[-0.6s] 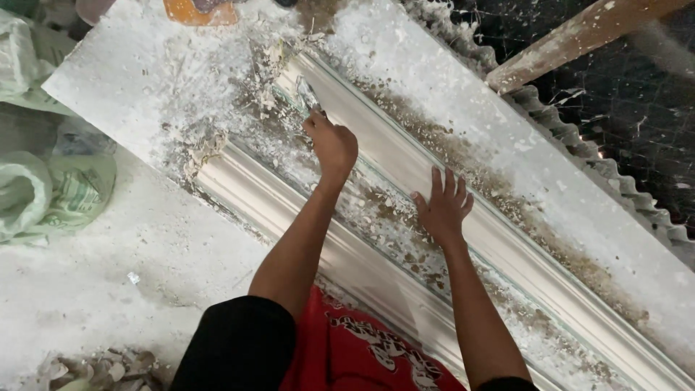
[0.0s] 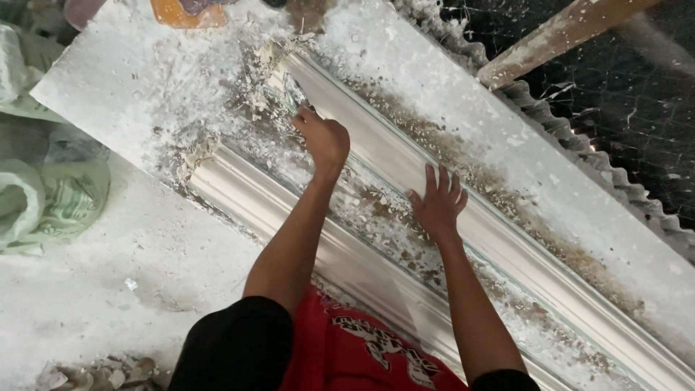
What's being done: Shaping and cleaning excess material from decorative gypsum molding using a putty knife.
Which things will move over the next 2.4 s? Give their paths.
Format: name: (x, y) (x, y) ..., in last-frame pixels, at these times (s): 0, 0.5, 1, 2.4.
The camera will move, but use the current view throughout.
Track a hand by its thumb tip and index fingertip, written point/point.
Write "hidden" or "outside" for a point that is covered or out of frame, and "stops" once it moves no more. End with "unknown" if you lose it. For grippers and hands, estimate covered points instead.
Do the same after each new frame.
metal putty knife: (299, 96) (294, 92) (298, 92) (274, 83)
left hand: (327, 125)/(306, 104) (323, 126)/(304, 107) (317, 118)/(300, 97) (297, 112)/(276, 90)

